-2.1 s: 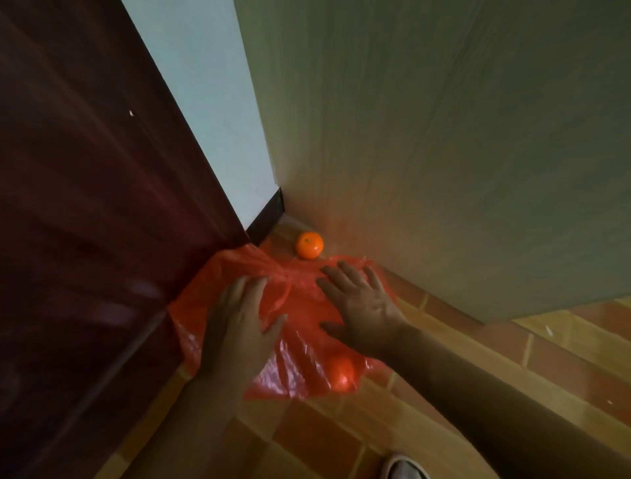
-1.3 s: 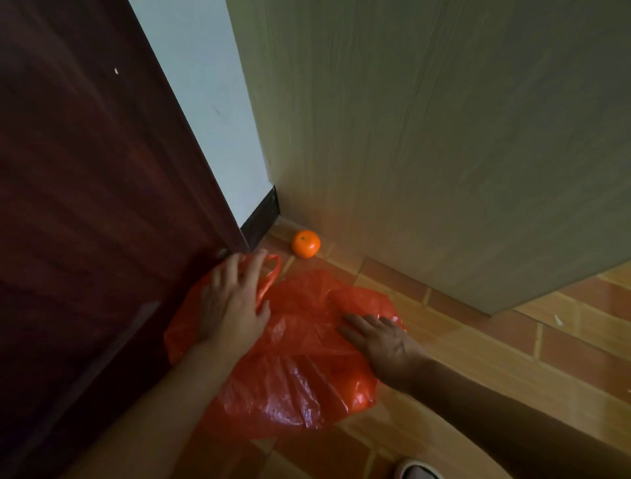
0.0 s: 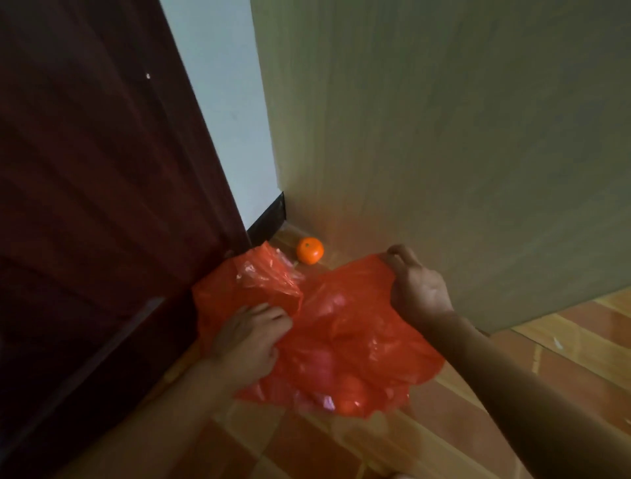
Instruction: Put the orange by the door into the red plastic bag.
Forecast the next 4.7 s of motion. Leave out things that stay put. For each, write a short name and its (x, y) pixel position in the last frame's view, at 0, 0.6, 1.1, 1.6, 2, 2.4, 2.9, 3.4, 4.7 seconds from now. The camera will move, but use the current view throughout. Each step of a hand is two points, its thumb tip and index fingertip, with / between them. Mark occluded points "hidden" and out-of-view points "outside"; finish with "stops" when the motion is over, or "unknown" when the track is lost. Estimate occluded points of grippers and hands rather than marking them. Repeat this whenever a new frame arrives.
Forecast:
red plastic bag: (320, 331) (325, 336) (335, 347) (336, 353) (333, 350) (341, 364) (340, 370) (338, 364) (339, 369)
orange: (310, 251) (310, 251) (310, 251) (310, 251) (310, 251) (310, 251) (310, 251) (306, 250) (340, 340)
left hand: (273, 355)/(284, 338) (289, 375)/(277, 365) (325, 354)/(332, 295) (293, 359)/(281, 322) (311, 359)/(328, 338) (295, 353)/(306, 324) (305, 348)/(310, 337) (260, 341)/(270, 327) (281, 384)/(299, 355)
right hand: (401, 284)/(380, 257) (377, 330)/(383, 292) (350, 378)/(354, 302) (373, 372)/(385, 304) (346, 415)/(335, 353) (389, 426)/(369, 377) (333, 351)/(325, 305) (306, 257)/(302, 229) (344, 363)/(337, 316)

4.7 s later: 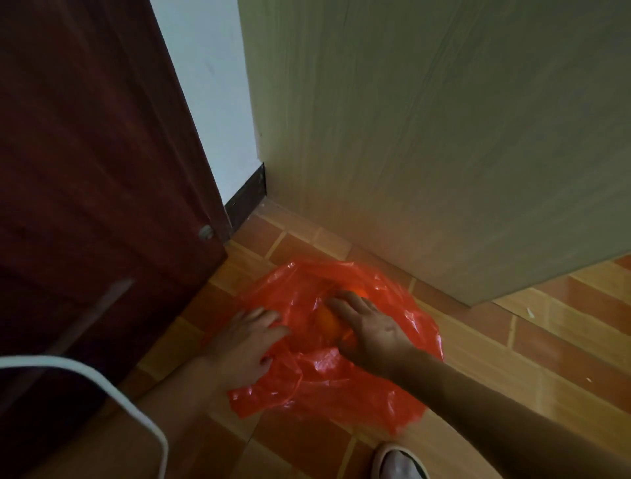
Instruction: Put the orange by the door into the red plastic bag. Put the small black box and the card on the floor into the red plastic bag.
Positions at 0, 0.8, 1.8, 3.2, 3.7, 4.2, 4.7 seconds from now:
red plastic bag: (330, 348) (328, 336) (363, 295) hidden hidden hidden hidden
orange: (330, 318) (311, 334) (351, 316) hidden hidden hidden hidden
orange: (357, 295) (357, 295) (378, 289) hidden hidden hidden hidden
left hand: (269, 366)/(288, 336) (305, 408)/(299, 360) (315, 327)/(302, 329) unknown
right hand: (336, 341)/(328, 294) (352, 377)/(350, 346) (422, 305)/(431, 311) unknown

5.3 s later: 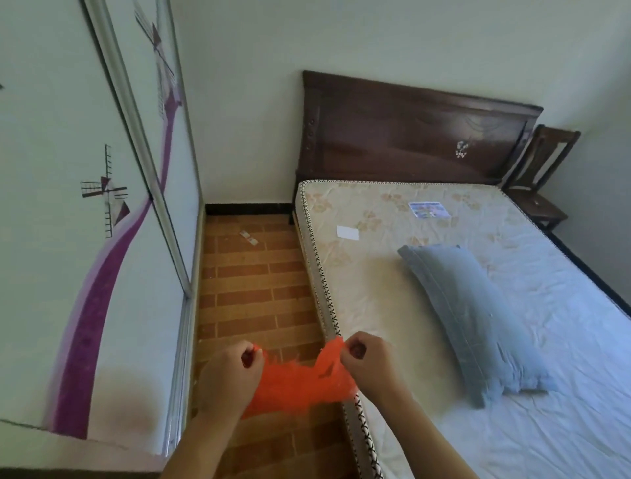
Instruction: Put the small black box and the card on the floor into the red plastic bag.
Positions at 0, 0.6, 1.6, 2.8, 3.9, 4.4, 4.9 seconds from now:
red plastic bag: (299, 385) (294, 342) (275, 344) (269, 363) (267, 370) (267, 376) (265, 389)
left hand: (260, 350)/(259, 366) (255, 330)/(256, 335) (253, 349)/(252, 350) (263, 375)/(269, 359) (262, 371)/(257, 357) (264, 400)/(263, 373) (269, 397)/(271, 386)
right hand: (345, 353)/(342, 357) (323, 312)/(323, 313) (302, 332)/(300, 329) (280, 371)/(275, 351) (266, 372)/(264, 356) (269, 380)/(266, 379) (269, 365)/(264, 359)

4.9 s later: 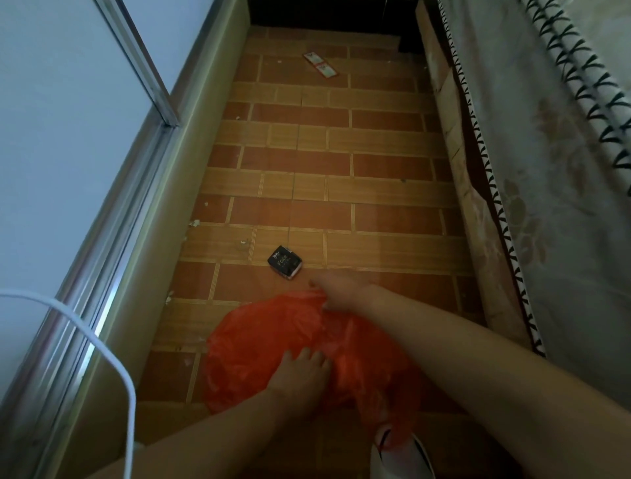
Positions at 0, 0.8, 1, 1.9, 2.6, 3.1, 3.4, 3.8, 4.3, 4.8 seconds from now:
red plastic bag: (308, 356) (321, 325) (326, 327) (322, 342) (311, 346) (322, 349) (324, 346) (320, 343) (323, 340) (320, 337)
small black box: (285, 262) (285, 262) (285, 262) (285, 262) (278, 260) (326, 260) (344, 322) (338, 334) (335, 326) (335, 326)
left hand: (315, 381)/(324, 354) (297, 416)/(298, 392) (318, 296)/(310, 302) (269, 329)/(272, 302) (249, 329)/(258, 302) (268, 318)/(277, 300) (289, 324)/(296, 311) (314, 356)/(297, 343) (323, 368)/(293, 360) (304, 357)/(287, 341)
right hand: (325, 304)/(317, 286) (332, 286)/(354, 250) (313, 344)/(333, 272) (309, 334)/(308, 279) (282, 276)/(285, 251) (325, 276)/(327, 244) (353, 336)/(343, 307) (339, 368)/(339, 336) (343, 335)/(340, 327) (349, 311)/(335, 304)

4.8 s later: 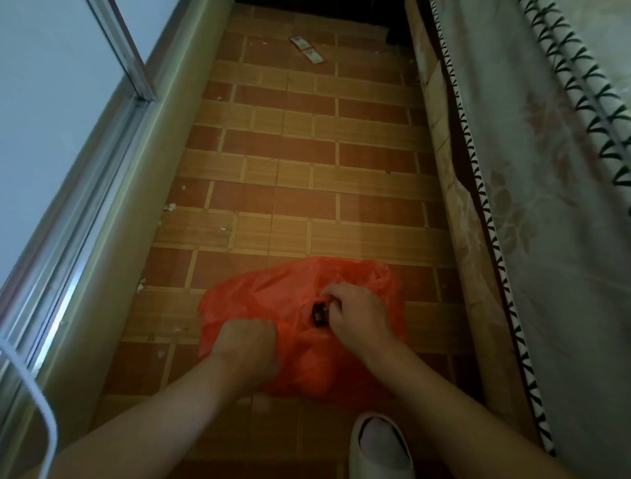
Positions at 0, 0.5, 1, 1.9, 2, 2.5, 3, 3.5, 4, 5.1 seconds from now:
red plastic bag: (304, 326) (302, 325) (302, 309) hidden hidden hidden hidden hidden hidden hidden
left hand: (286, 347)/(269, 331) (265, 333)/(271, 331) (279, 281)/(266, 287) unknown
right hand: (334, 299)/(320, 293) (298, 312)/(327, 282) (323, 253)/(325, 246) unknown

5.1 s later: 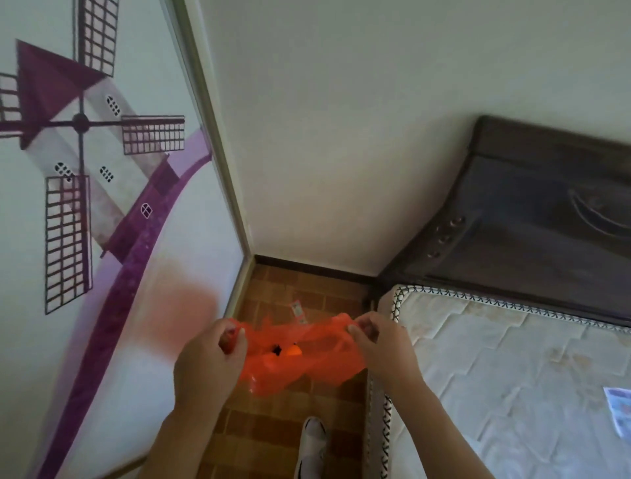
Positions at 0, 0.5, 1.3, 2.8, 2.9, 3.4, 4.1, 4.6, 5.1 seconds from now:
small black box: (277, 350) hidden hidden hidden hidden hidden hidden hidden (303, 358)
left hand: (247, 330)/(244, 330) (264, 336)/(261, 335) (291, 339)/(292, 345) (289, 355)/(293, 338) (286, 355)/(291, 338) (283, 353)/(290, 339) (283, 358)/(288, 337) (284, 369)/(292, 358) (279, 367)/(275, 359)
right hand: (350, 326)/(352, 329) (333, 337)/(333, 339) (321, 349)/(322, 349) (300, 359)/(302, 341) (297, 364)/(301, 350) (299, 358)/(303, 343) (295, 350)/(297, 341) (296, 362)/(294, 355) (323, 352)/(318, 341)

